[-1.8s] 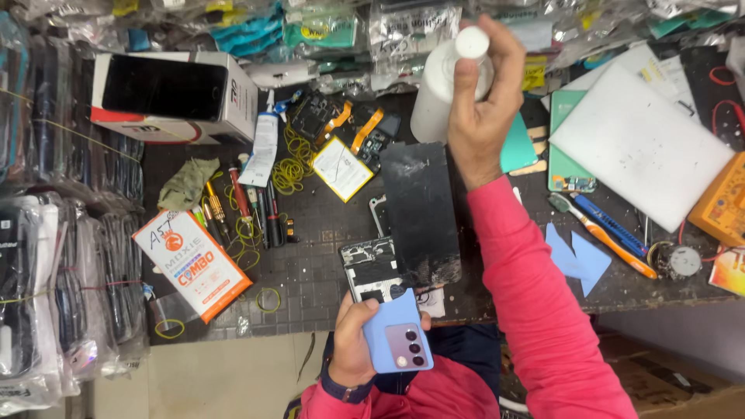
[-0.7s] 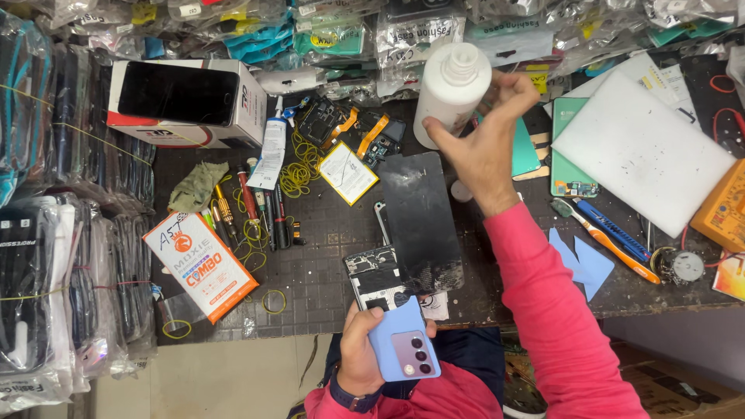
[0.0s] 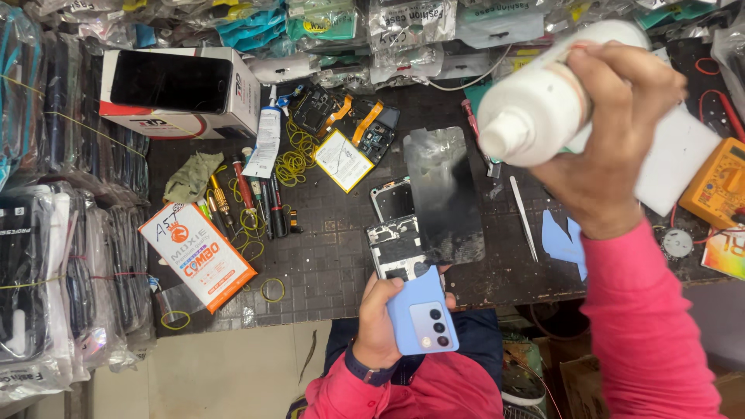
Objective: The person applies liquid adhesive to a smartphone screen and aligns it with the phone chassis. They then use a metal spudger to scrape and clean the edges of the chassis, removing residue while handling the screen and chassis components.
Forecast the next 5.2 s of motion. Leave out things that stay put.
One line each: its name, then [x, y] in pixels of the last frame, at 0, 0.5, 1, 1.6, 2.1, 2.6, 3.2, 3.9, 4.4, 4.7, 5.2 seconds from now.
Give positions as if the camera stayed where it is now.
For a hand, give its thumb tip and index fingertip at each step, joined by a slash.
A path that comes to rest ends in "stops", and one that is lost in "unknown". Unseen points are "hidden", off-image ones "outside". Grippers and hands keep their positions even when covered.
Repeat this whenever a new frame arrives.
white plastic bottle: [559, 95] [650, 105] [640, 141] [612, 151] [561, 148] [496, 148] [444, 136] stops
smartphone with broken blue back: [412, 286] [432, 278] [439, 279] [436, 279] [419, 276] [400, 274] [379, 284] [402, 291] [404, 296] stops
thin black plastic sheet: [443, 196] [470, 186] [478, 185] [472, 181] [442, 169] [418, 167] [394, 174] [407, 184] [412, 184] [418, 186] [424, 186]
left hand: [398, 282]/[426, 259] [418, 274]/[446, 248] [426, 277]/[448, 246] [426, 277]/[446, 247] [415, 277]/[431, 254] [396, 276]/[411, 246] [371, 288]/[388, 255] [395, 289]/[414, 261] [398, 296]/[416, 264] [399, 296]/[418, 268] [396, 303]/[419, 272]
right hand: [508, 130]/[577, 67] [610, 141]/[601, 117] [590, 159]/[568, 151] [582, 170]/[558, 158] [555, 155]/[516, 140] [542, 152]/[521, 124] [442, 120]/[512, 80] [442, 222]/[443, 208] [455, 224]/[444, 211] [458, 239]/[445, 211] [449, 254]/[439, 215]

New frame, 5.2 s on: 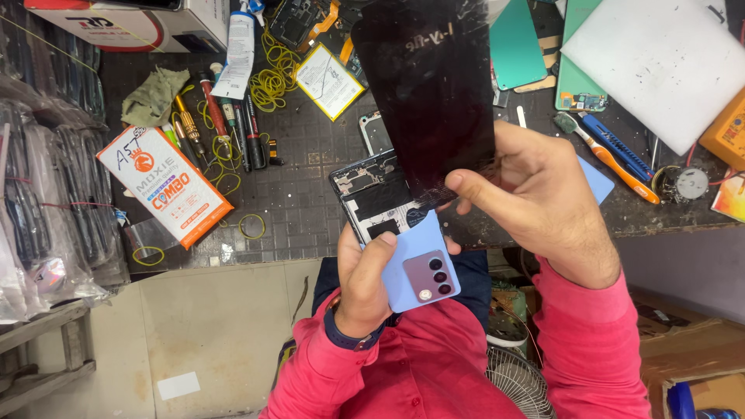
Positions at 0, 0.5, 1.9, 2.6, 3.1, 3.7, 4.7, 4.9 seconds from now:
smartphone with broken blue back: [395, 230] [393, 231] [399, 231] [400, 236] [402, 237] [405, 238] [526, 177] [555, 186]
thin black plastic sheet: [428, 99] [445, 94] [487, 138] [493, 135] [494, 139] [526, 101] [518, 99] [518, 99]
left hand: [390, 234]/[415, 202] [341, 215]/[416, 208] [364, 211]/[419, 207] [362, 208]/[421, 191] [361, 208]/[422, 207] [371, 211]/[418, 204] [538, 166]/[501, 132] [541, 194]/[487, 148]
right hand: [452, 179]/[442, 134] [447, 187]/[442, 158] [445, 209]/[445, 193] [441, 219]/[443, 217] [444, 224]/[445, 234] [459, 179]/[454, 183] [528, 213]/[544, 186] [564, 212]/[563, 197]

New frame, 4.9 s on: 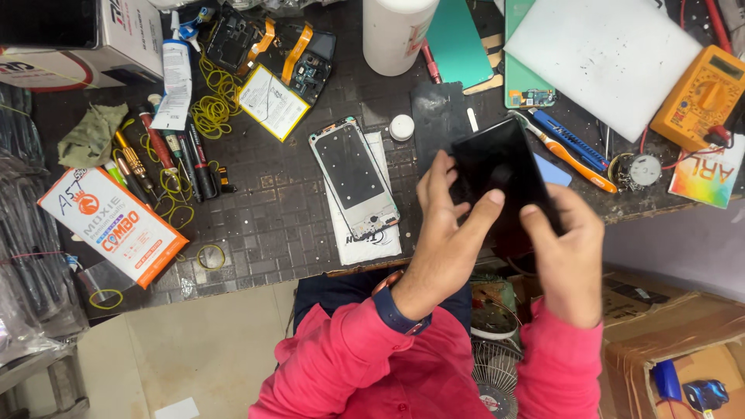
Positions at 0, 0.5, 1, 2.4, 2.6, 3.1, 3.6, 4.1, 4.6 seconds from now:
smartphone with broken blue back: [506, 186] [533, 163] [533, 152] [540, 161] [540, 161] [538, 168] [546, 165] [548, 162] [532, 143]
thin black plastic sheet: [440, 122] [440, 122] [440, 122] [417, 153] [418, 159] [427, 154] stops
silver and black phone chassis: [354, 177] [354, 177] [354, 177] [341, 172] [340, 171] [343, 169] stops
orange and white toothbrush: [563, 151] [563, 151] [615, 110] [626, 127] stops
left hand: [495, 195]/[441, 151] [415, 215]/[395, 184] [365, 217]/[349, 193] [388, 204]/[320, 175] [388, 206]/[322, 175] [391, 207]/[326, 175] [392, 206]/[326, 175] [391, 207]/[324, 174] [386, 202]/[320, 170]
right hand: [526, 208]/[523, 192] [541, 174]/[561, 150] [524, 185]/[569, 148] [400, 199]/[434, 163] [416, 217]/[446, 180] [523, 212]/[584, 178] [533, 203]/[587, 180] [534, 199]/[588, 174] [517, 175]/[576, 145]

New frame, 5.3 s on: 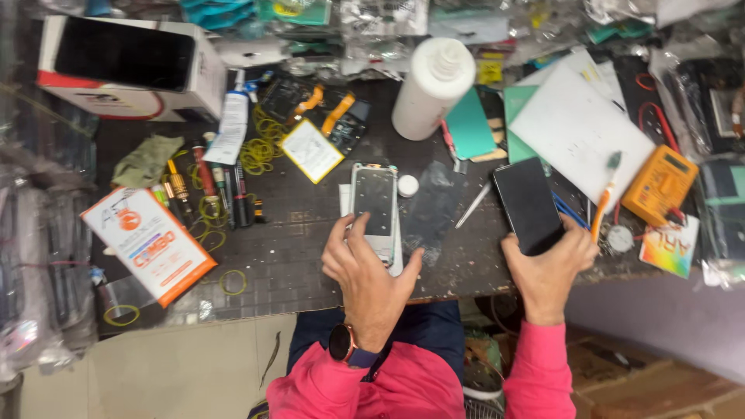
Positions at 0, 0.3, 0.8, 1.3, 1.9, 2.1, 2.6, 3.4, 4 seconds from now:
smartphone with broken blue back: [530, 207] [613, 218] [651, 245] [672, 239] [672, 247] [588, 228] [568, 214] stops
white foam pad: [580, 134] [580, 134] [613, 131] [586, 129] [547, 222] [556, 220] [566, 214] stops
left hand: [418, 252]/[365, 215] [507, 238]/[490, 206] [572, 135]/[536, 112] [585, 116]/[553, 115] [552, 279]/[534, 264] [549, 286]/[545, 303] [533, 323]/[518, 332] [395, 298]/[399, 304] [401, 275]/[391, 256]
right hand: [515, 237]/[564, 217] [575, 248]/[613, 230] [612, 270]/[635, 243] [634, 258]/[651, 233] [640, 265]/[668, 240] [572, 263]/[615, 243] [542, 243]/[596, 235] [560, 261]/[637, 243] [543, 262]/[607, 247]

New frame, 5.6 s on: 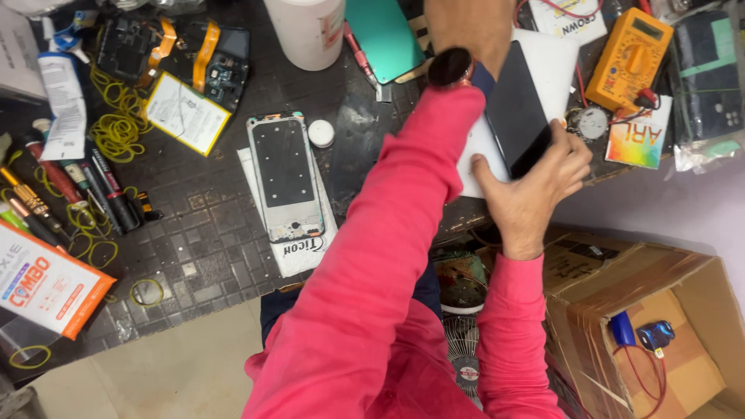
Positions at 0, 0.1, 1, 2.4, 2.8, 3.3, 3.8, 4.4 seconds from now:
smartphone with broken blue back: [518, 111] [521, 117] [499, 117] stops
thin black plastic sheet: [355, 145] [355, 145] [352, 163] [364, 182] stops
silver and black phone chassis: [286, 177] [286, 177] [276, 183] [269, 229] [276, 222] [281, 218] stops
slim metal spudger: [410, 127] [410, 127] [410, 127] [410, 127] [410, 127] [415, 128] [426, 137] [419, 259]
right hand: [478, 160]/[558, 122] [477, 158]/[556, 121] [334, 238]/[336, 198] [317, 246]/[322, 205] [329, 264]/[348, 255] [378, 165]/[402, 150] [424, 175]/[430, 152] [393, 277]/[394, 266]

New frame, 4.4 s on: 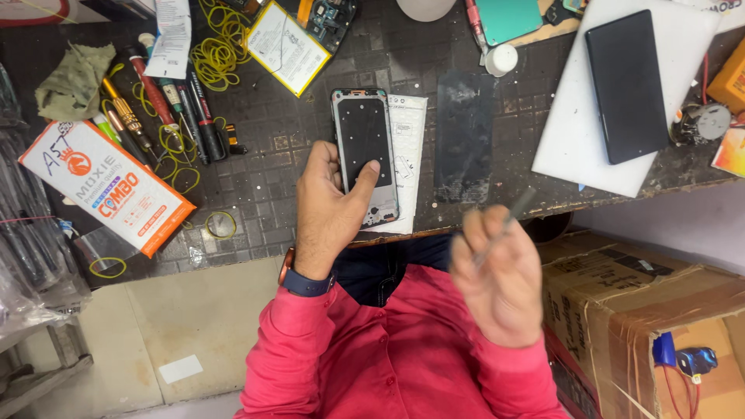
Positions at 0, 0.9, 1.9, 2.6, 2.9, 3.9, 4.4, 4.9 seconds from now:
silver and black phone chassis: [365, 157] [379, 161] [379, 162] [379, 162] [379, 163] [379, 162] [323, 159] [320, 158]
slim metal spudger: [505, 226] [476, 217] [461, 243] [460, 217] [458, 208] [452, 175] [450, 181] [449, 187]
left hand: [373, 162]/[352, 162] [388, 159]/[369, 158] [388, 162]/[373, 153] [388, 161]/[371, 153] [388, 161]/[371, 154] [388, 161]/[371, 155] [333, 163]/[315, 133] [325, 164]/[305, 134]
right hand: [488, 237]/[487, 227] [440, 201]/[447, 197] [427, 205]/[429, 203] [431, 200]/[429, 197] [429, 191]/[425, 186] [432, 172]/[433, 167] [385, 230]/[435, 199] [392, 216]/[431, 198]

